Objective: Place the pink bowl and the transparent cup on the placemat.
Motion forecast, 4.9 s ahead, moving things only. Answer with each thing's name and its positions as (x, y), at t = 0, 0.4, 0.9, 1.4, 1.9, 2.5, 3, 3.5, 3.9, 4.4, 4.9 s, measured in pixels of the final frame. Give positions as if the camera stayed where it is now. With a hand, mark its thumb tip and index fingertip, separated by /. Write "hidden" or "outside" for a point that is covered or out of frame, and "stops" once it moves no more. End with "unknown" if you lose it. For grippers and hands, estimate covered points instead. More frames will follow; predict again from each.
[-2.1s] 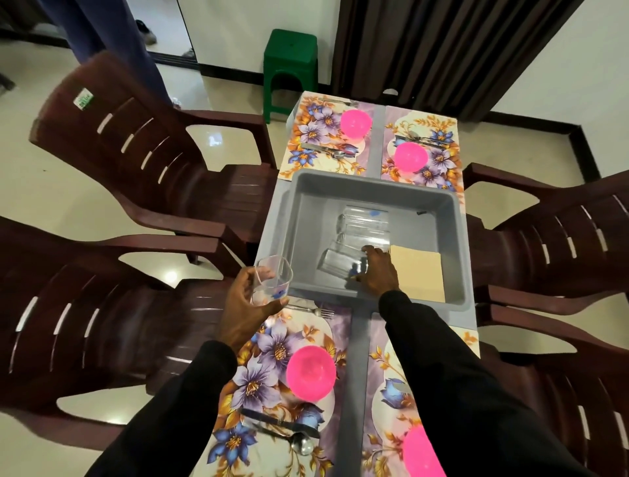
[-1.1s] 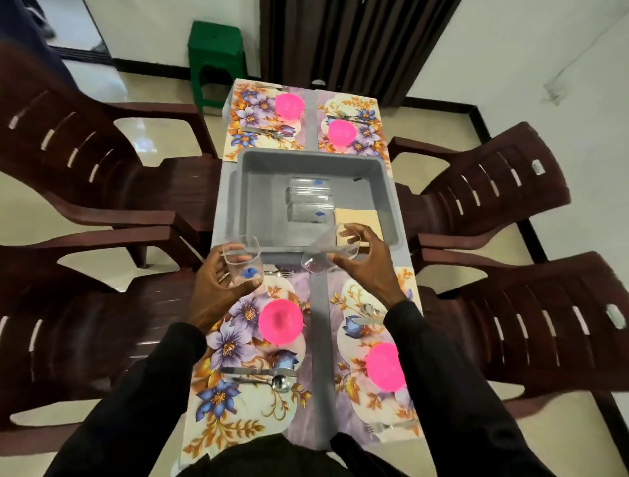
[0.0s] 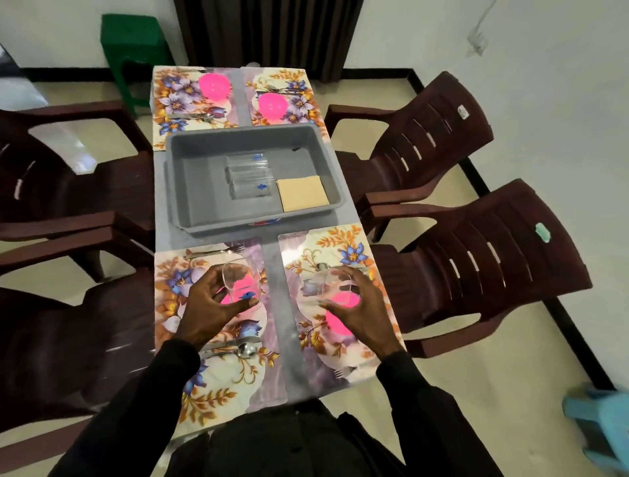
transparent cup: (239, 282) (273, 279) (271, 286) (265, 288) (262, 291) (278, 293) (241, 317) (201, 359) (199, 373) (198, 370) (194, 365)
transparent cup: (329, 284) (374, 247) (349, 242) (348, 243) (349, 244) (355, 243) stops
left hand: (255, 304)/(241, 273) (292, 294)/(277, 266) (295, 301)/(275, 274) (291, 303)/(265, 278) (288, 304)/(262, 279) (306, 307)/(284, 282) (265, 335)/(239, 304) (126, 414)/(110, 386) (94, 445)/(84, 418) (91, 437)/(84, 412) (127, 376)/(121, 355)
right hand: (320, 303)/(336, 269) (375, 260)/(382, 240) (358, 251)/(356, 232) (359, 256)/(355, 232) (359, 257)/(354, 231) (329, 282)/(319, 255) (252, 337)/(237, 296) (201, 391)/(198, 345) (186, 403)/(188, 361) (184, 401)/(187, 358) (186, 384)/(195, 338)

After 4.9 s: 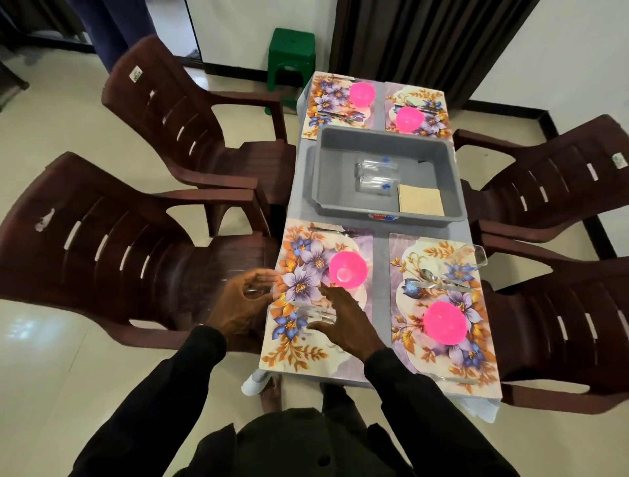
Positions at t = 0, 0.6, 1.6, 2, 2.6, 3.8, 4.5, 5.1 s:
transparent cup: (376, 184) (376, 184) (351, 172) (359, 165) (335, 165) (250, 191) outside outside
transparent cup: (377, 165) (377, 165) (377, 165) (377, 165) (367, 165) (341, 142) (60, 323) outside
left hand: (279, 295)/(276, 278) (356, 205)/(354, 192) (363, 182)/(345, 156) (368, 174)/(350, 151) (351, 176)/(326, 160) (278, 209)/(239, 177) outside outside
right hand: (309, 322)/(321, 289) (401, 193)/(399, 184) (363, 182)/(358, 162) (365, 169)/(359, 147) (377, 178)/(376, 152) (340, 155)/(337, 122) (4, 347)/(50, 304) outside

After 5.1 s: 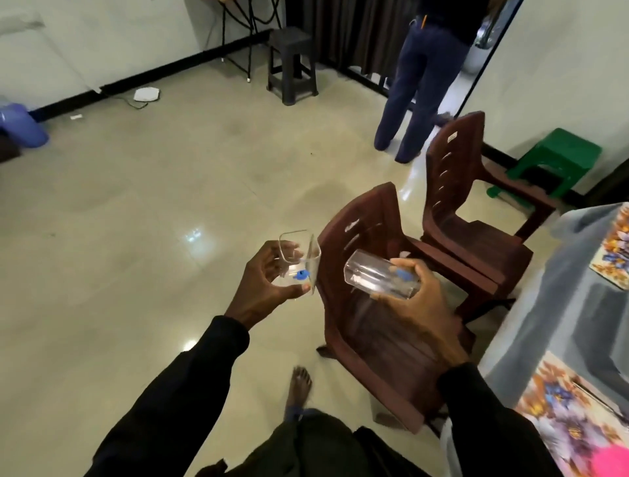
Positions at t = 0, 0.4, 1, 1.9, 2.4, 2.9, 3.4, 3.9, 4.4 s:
transparent cup: (299, 261) (300, 187) (309, 120) (395, 66) (456, 56) (507, 50) (558, 67) (602, 87) outside
transparent cup: (380, 275) (367, 200) (359, 137) (435, 70) (485, 68) (516, 47) (549, 62) (578, 81) (618, 88)
left hand: (310, 288)/(295, 251) (303, 207)/(296, 180) (303, 133)/(310, 114) (386, 75)/(397, 63) (446, 64)/(459, 54) (493, 54)/(511, 49) (541, 69)/(563, 67) (582, 87)/(609, 89) (628, 98)/outside
right hand: (371, 296)/(391, 266) (356, 211)/(382, 190) (346, 142)/(377, 135) (425, 70)/(457, 78) (473, 75)/(502, 74) (505, 55)/(531, 61) (536, 73)/(561, 80) (567, 90)/(584, 106) (603, 100)/(619, 108)

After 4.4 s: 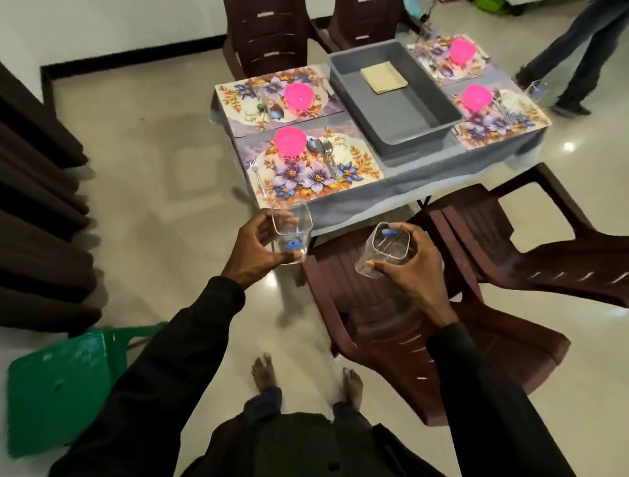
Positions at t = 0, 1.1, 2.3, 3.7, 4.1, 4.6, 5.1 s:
transparent cup: (291, 232) (254, 141) (280, 91) (289, 97) (270, 79) (248, 68) (242, 74)
transparent cup: (382, 250) (335, 163) (356, 157) (360, 161) stops
left hand: (301, 258)/(287, 221) (254, 152)/(252, 128) (272, 94)/(282, 76) (279, 98)/(287, 83) (260, 85)/(269, 68) (217, 61)/(222, 49) (211, 53)/(217, 45)
right hand: (367, 265)/(390, 226) (311, 159)/(332, 141) (333, 142)/(354, 139) (289, 77)/(305, 70) (255, 65)/(273, 48) (231, 56)/(254, 54) (228, 65)/(248, 63)

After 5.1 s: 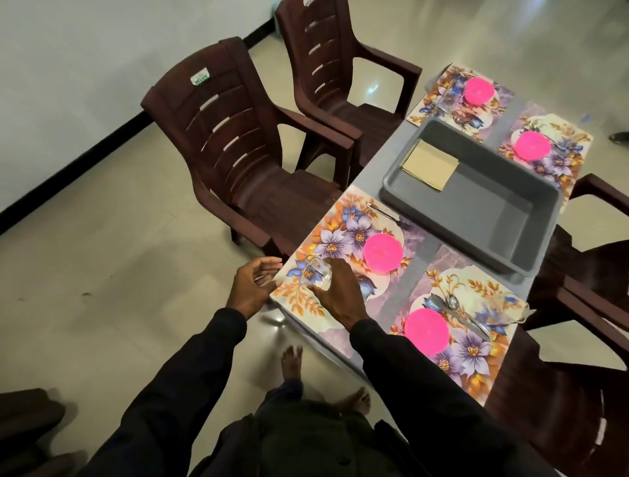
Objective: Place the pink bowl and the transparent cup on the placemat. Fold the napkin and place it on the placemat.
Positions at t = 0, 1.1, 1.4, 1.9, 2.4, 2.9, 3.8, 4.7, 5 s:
stack of beige napkins: (429, 164) (429, 164) (429, 164) (429, 164) (430, 163) (433, 158) (385, 209) (392, 295) (402, 314)
left hand: (281, 285)/(278, 266) (309, 245)/(309, 233) (341, 215)/(346, 204) (379, 177)/(378, 168) (374, 174)/(376, 167) (371, 170)/(372, 165) (359, 175)/(386, 192) (388, 289)/(400, 280) (410, 330)/(413, 304)
right hand: (307, 285)/(326, 262) (361, 259)/(369, 248) (427, 223)/(423, 219) (452, 178)/(447, 178) (443, 189)/(439, 182) (451, 175)/(446, 170) (422, 234)/(417, 218) (433, 295)/(438, 288) (453, 313)/(458, 305)

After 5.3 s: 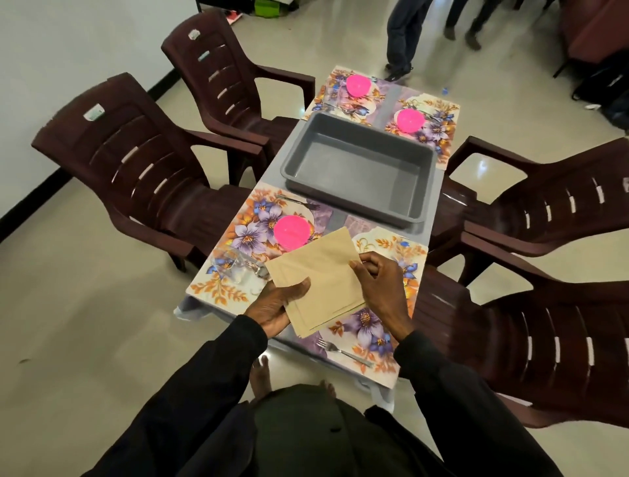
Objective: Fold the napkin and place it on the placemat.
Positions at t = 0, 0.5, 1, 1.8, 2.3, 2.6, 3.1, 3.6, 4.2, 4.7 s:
stack of beige napkins: (317, 281) (339, 298) (339, 293) (315, 257) (320, 253) (330, 254) (360, 241) (349, 239) (337, 238) (336, 233)
single beige napkin: hidden hidden (352, 282) (338, 272) (348, 264) (373, 260) (444, 237) (443, 243) (413, 247) (411, 246)
left hand: (311, 286)/(312, 267) (335, 303)/(330, 282) (314, 263)/(335, 265) (316, 261)/(317, 247) (322, 265)/(325, 248) (334, 262)/(335, 249) (364, 243)/(359, 231) (356, 240)/(348, 229) (341, 238)/(335, 228) (338, 236)/(338, 222)
right hand: (353, 261)/(352, 261) (379, 278)/(381, 266) (376, 309)/(370, 300) (353, 276)/(354, 270) (352, 271)/(355, 264) (377, 267)/(378, 261) (453, 239)/(450, 231) (444, 248)/(446, 246) (414, 262)/(418, 261) (423, 264)/(422, 259)

